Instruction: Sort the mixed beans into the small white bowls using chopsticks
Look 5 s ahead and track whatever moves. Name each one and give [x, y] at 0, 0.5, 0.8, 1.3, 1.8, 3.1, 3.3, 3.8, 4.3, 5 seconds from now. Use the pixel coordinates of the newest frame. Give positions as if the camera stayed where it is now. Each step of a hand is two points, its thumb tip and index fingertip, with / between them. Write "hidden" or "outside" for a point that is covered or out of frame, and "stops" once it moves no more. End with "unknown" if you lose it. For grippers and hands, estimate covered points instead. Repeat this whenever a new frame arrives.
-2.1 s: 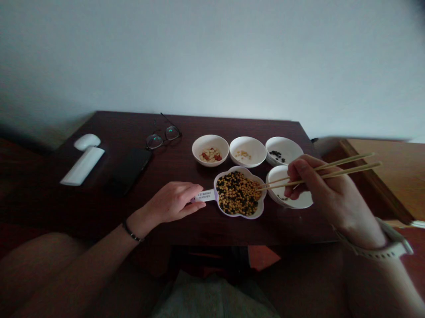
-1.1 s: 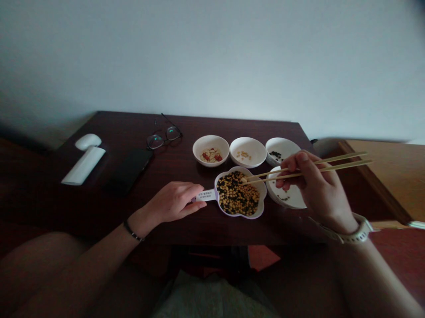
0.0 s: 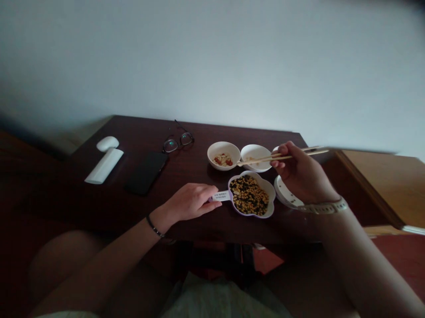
pair of wooden chopsticks: [283, 156] [285, 158] [275, 173] [274, 170] [274, 168] [304, 167] [298, 168] [307, 163] [303, 164] [289, 163]
right hand: [284, 140]/[284, 154] [278, 144]/[273, 160] [266, 159]/[263, 176] [268, 157]/[263, 173] [268, 154]/[265, 170] [288, 159]/[284, 173] [284, 160]/[281, 175] [294, 151]/[290, 168] [297, 148]/[294, 165] [285, 147]/[281, 161]

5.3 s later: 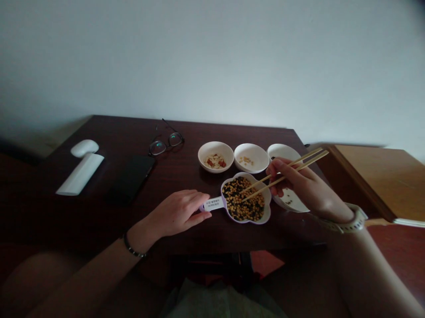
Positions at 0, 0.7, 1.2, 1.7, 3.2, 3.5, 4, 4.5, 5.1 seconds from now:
pair of wooden chopsticks: [283, 175] [289, 173] [301, 157] [280, 175] [274, 176] [275, 177] [271, 178] stops
left hand: [211, 214]/[209, 206] [210, 213]/[209, 205] [209, 214]/[208, 205] [209, 213]/[208, 205] [152, 175]/[158, 167] [152, 172]/[157, 167] [148, 173]/[155, 173] [196, 192]/[200, 190] [184, 183]/[188, 181]
right hand: [272, 161]/[272, 179] [286, 154]/[286, 173] [301, 141]/[296, 155] [268, 163]/[268, 180] [264, 163]/[263, 180] [265, 162]/[265, 180] [262, 165]/[260, 181] stops

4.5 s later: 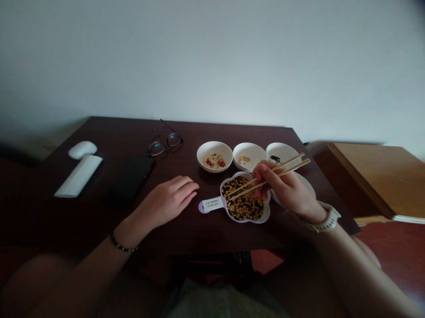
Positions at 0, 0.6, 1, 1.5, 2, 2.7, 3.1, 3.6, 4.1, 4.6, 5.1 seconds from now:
pair of wooden chopsticks: [268, 178] [266, 178] [273, 174] [270, 176] [266, 177] [304, 157] [309, 152] [279, 171] [277, 171] [287, 168] [292, 170]
left hand: [194, 193]/[198, 191] [182, 184]/[185, 182] [150, 177]/[155, 169] [149, 177]/[155, 169] [173, 177]/[181, 171] [193, 200]/[201, 197] stops
right hand: [259, 165]/[258, 181] [257, 166]/[256, 183] [263, 160]/[262, 179] [261, 162]/[261, 179] [258, 164]/[257, 181] [302, 139]/[296, 158] [308, 137]/[300, 152] [271, 158]/[267, 173] [269, 158]/[266, 174] [284, 149]/[285, 169] [297, 147]/[299, 168]

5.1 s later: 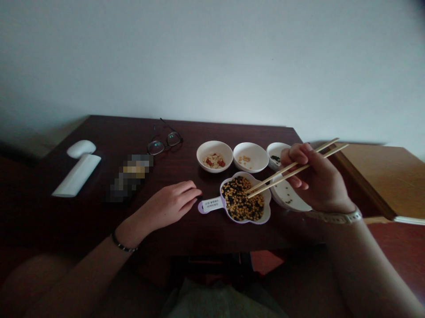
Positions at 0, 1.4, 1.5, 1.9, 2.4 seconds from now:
pair of wooden chopsticks: [295, 169] [275, 180] [287, 178] [282, 180] [294, 177]
left hand: [194, 200]/[201, 196] [195, 199]/[202, 196] [197, 198]/[204, 197] [217, 206]/[220, 202] [220, 203]/[222, 203]
right hand: [301, 145]/[302, 167] [265, 169]/[266, 186] [271, 168]/[272, 186] [265, 174]/[264, 188] [279, 169]/[275, 185]

